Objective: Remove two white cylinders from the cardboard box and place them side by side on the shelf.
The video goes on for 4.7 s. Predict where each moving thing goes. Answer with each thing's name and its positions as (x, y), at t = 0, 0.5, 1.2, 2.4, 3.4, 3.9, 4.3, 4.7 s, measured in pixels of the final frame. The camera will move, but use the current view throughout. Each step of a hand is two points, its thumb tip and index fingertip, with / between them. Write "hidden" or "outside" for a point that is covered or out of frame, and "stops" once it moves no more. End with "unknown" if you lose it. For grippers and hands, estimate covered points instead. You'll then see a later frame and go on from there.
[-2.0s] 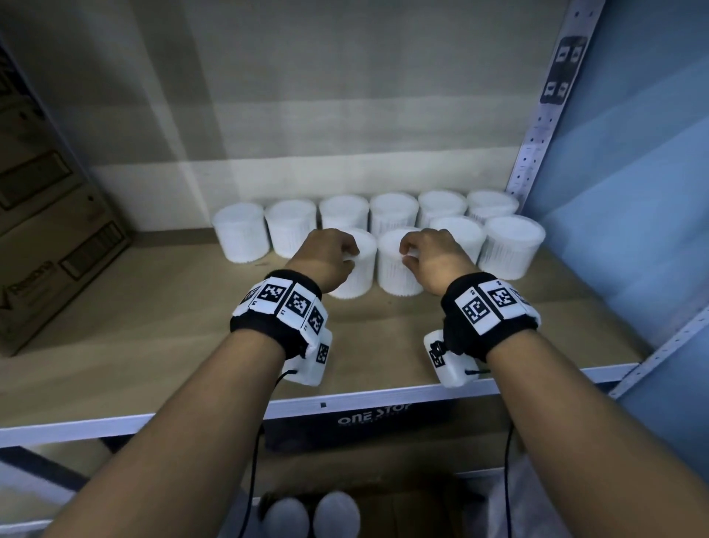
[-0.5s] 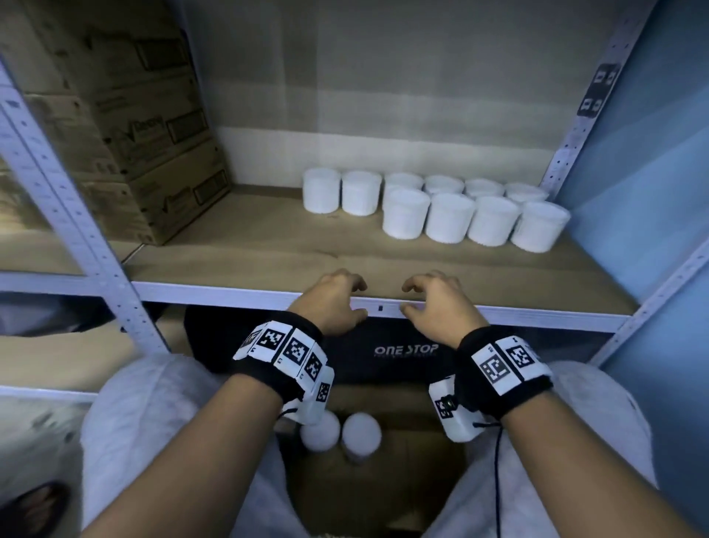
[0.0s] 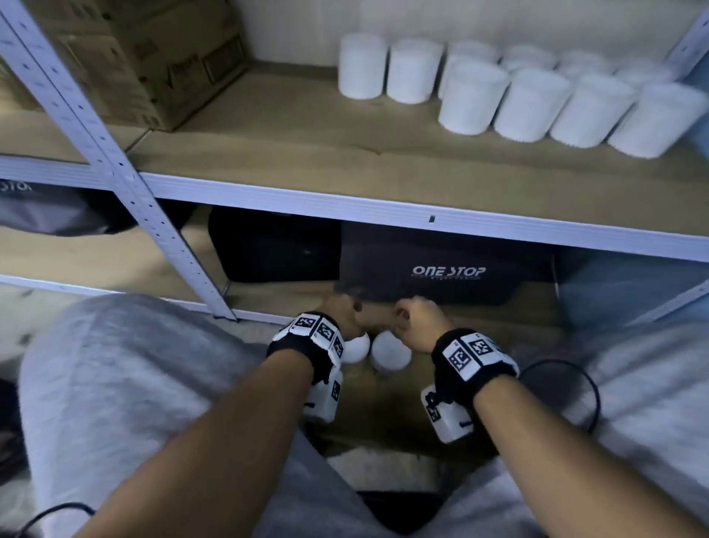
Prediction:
white cylindrical tub: (354, 348) (357, 344) (356, 347) (380, 286) (403, 159) (406, 154) (399, 149) (372, 124)
white cylindrical tub: (390, 353) (387, 351) (385, 352) (431, 287) (465, 164) (470, 161) (461, 154) (427, 132)
left hand: (362, 328)/(359, 307) (367, 358)/(363, 329) (357, 363)/(361, 331) (394, 302)/(403, 248) (421, 162)/(418, 115) (417, 150)/(414, 118) (400, 131)/(407, 123) (369, 109)/(374, 103)
right hand: (393, 327)/(394, 314) (382, 364)/(392, 338) (374, 362)/(381, 338) (423, 302)/(420, 248) (454, 158)/(467, 119) (497, 162)/(481, 139) (489, 153)/(471, 137) (434, 122)/(424, 107)

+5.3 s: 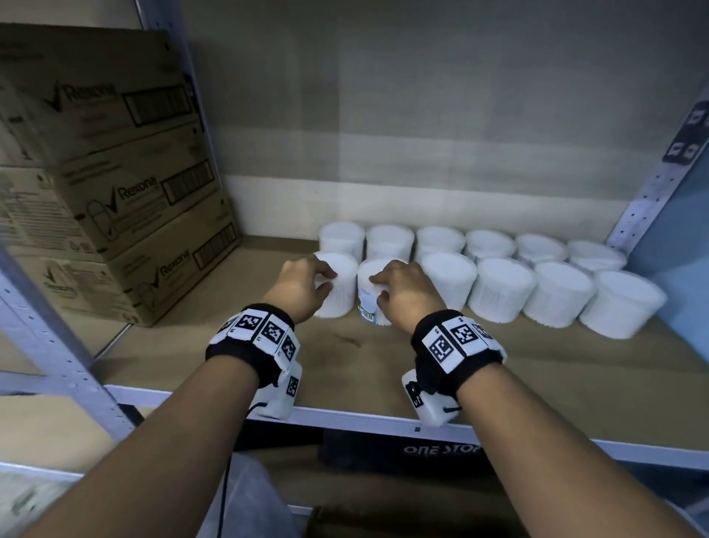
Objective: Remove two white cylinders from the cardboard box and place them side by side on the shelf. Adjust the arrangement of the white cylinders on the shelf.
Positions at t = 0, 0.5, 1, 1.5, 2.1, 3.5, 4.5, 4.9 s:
white cylindrical tub: (378, 291) (379, 282) (382, 281) (391, 279) stops
white cylindrical tub: (623, 304) (623, 304) (623, 304) (623, 304) (614, 303) (607, 305) stops
left hand: (328, 283)/(333, 276) (331, 275)/(337, 266) (347, 281)/(350, 252) (468, 249)/(464, 233) (590, 274)/(574, 253) (586, 284)/(564, 271) stops
right hand: (382, 292)/(371, 276) (391, 280)/(372, 266) (393, 274)/(387, 255) (526, 257)/(518, 245) (638, 273)/(638, 269) (614, 274)/(634, 277) (624, 277)/(636, 266) (612, 285)/(629, 272)

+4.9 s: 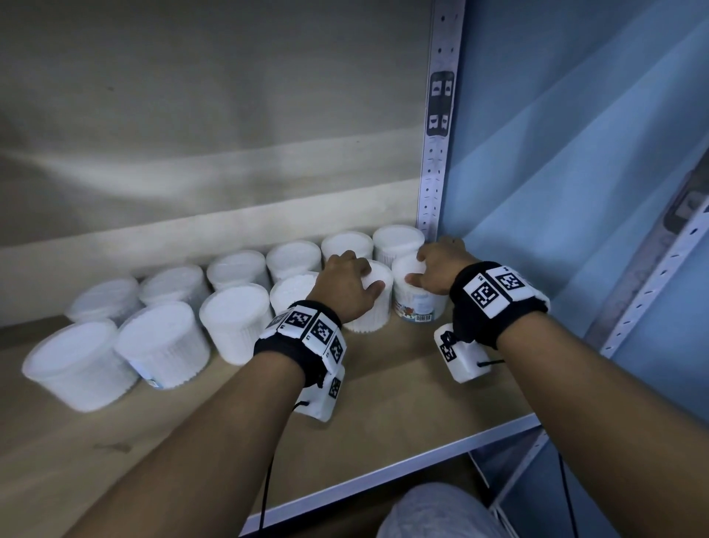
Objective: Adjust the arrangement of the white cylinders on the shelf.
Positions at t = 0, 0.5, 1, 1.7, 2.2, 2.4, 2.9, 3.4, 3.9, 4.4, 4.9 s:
left hand: (380, 281)/(366, 271) (380, 281)/(365, 271) (380, 282)/(366, 272) (380, 281)/(366, 270) (379, 281)/(366, 270) (380, 282)/(367, 271) (381, 281)/(367, 270) (360, 289)/(381, 274) (384, 280)/(362, 265) (371, 288)/(374, 263) (382, 278)/(364, 258)
right hand: (404, 275)/(422, 253) (413, 276)/(416, 256) (429, 273)/(408, 258) (420, 277)/(410, 261) (402, 276)/(416, 257) stops

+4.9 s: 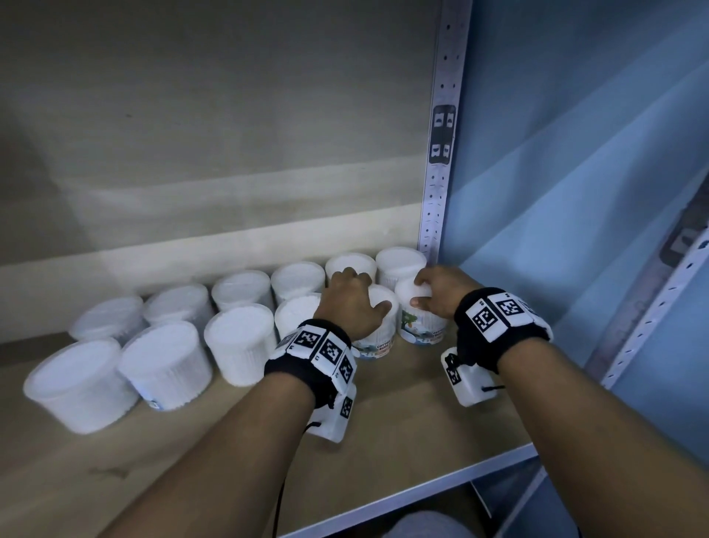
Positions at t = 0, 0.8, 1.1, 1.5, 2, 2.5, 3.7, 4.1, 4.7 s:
white cylindrical tub: (296, 315) (296, 315) (296, 315) (296, 315) (296, 315) (296, 315) (303, 334) stops
white cylindrical tub: (374, 324) (375, 325) (382, 345) (405, 383) (424, 412) (400, 425) stops
white cylindrical tub: (422, 313) (422, 314) (432, 329) (463, 363) (488, 393) (486, 370) stops
left hand: (386, 301)/(367, 280) (385, 309)/(371, 286) (394, 325)/(378, 300) (421, 362)/(401, 333) (443, 392)/(421, 358) (298, 332)/(297, 305) (255, 329)/(245, 308) stops
right hand: (410, 298)/(417, 279) (411, 302)/(417, 283) (421, 315)/(426, 293) (448, 351)/(452, 324) (472, 378)/(475, 347) (356, 321)/(361, 311) (289, 320)/(315, 295) (310, 312)/(307, 299) (283, 318)/(310, 296)

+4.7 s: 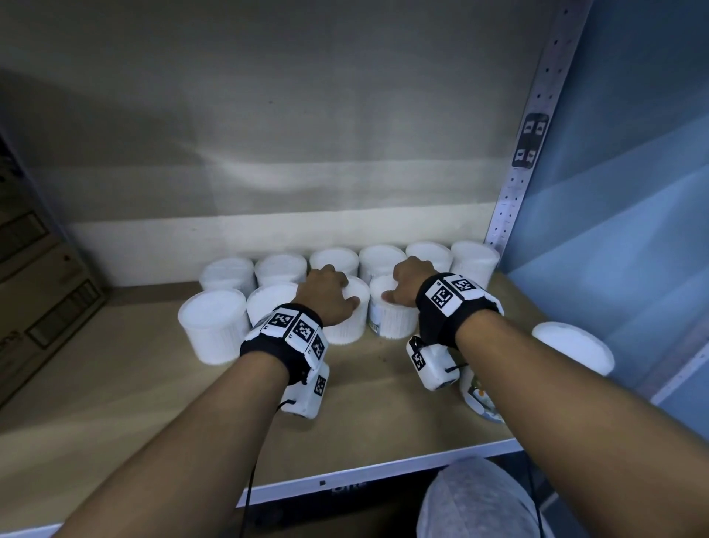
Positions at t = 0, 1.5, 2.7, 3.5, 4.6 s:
right hand: (381, 290)/(401, 274) (407, 288)/(387, 275) (400, 288)/(392, 273) (384, 293)/(396, 275) (386, 294)/(395, 270)

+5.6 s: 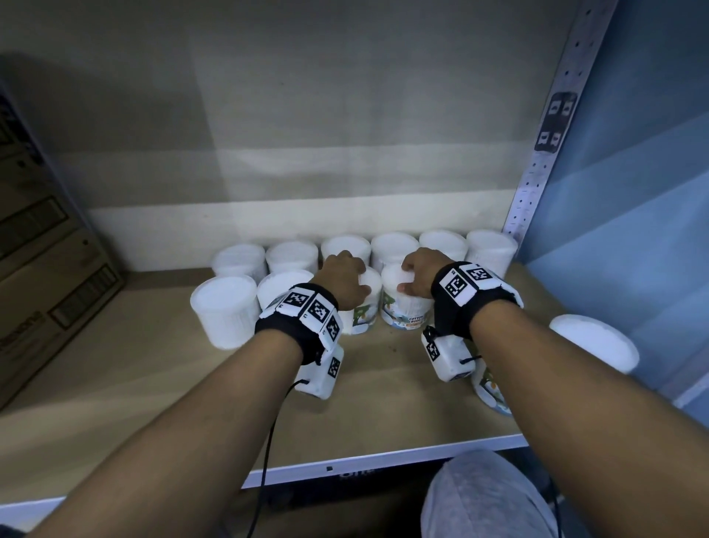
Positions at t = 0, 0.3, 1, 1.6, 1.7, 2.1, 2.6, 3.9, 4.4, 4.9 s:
white cylindrical tub: (282, 291) (282, 291) (282, 291) (282, 291) (282, 291) (282, 291) (282, 291) (282, 291) (282, 291) (280, 306)
white cylindrical tub: (359, 303) (358, 301) (358, 300) (358, 299) (357, 298) (356, 303) (352, 347) (378, 395) (370, 397) (370, 397)
white cylindrical tub: (405, 297) (406, 296) (407, 296) (407, 295) (407, 295) (407, 302) (421, 358) (466, 423) (390, 431) (390, 431)
left hand: (367, 287)/(360, 266) (348, 289)/(368, 267) (362, 284)/(362, 263) (371, 284)/(353, 264) (368, 285)/(354, 261) (367, 291)/(355, 265) (369, 337)/(358, 304) (402, 383)/(391, 350) (276, 306)/(286, 282) (224, 281)/(220, 260)
right hand: (397, 281)/(408, 263) (398, 283)/(407, 260) (398, 282)/(407, 262) (398, 281)/(407, 264) (398, 281)/(407, 263) (398, 286)/(407, 269) (405, 334)/(411, 305) (443, 384)/(438, 342) (349, 306)/(351, 294) (259, 283)/(276, 262)

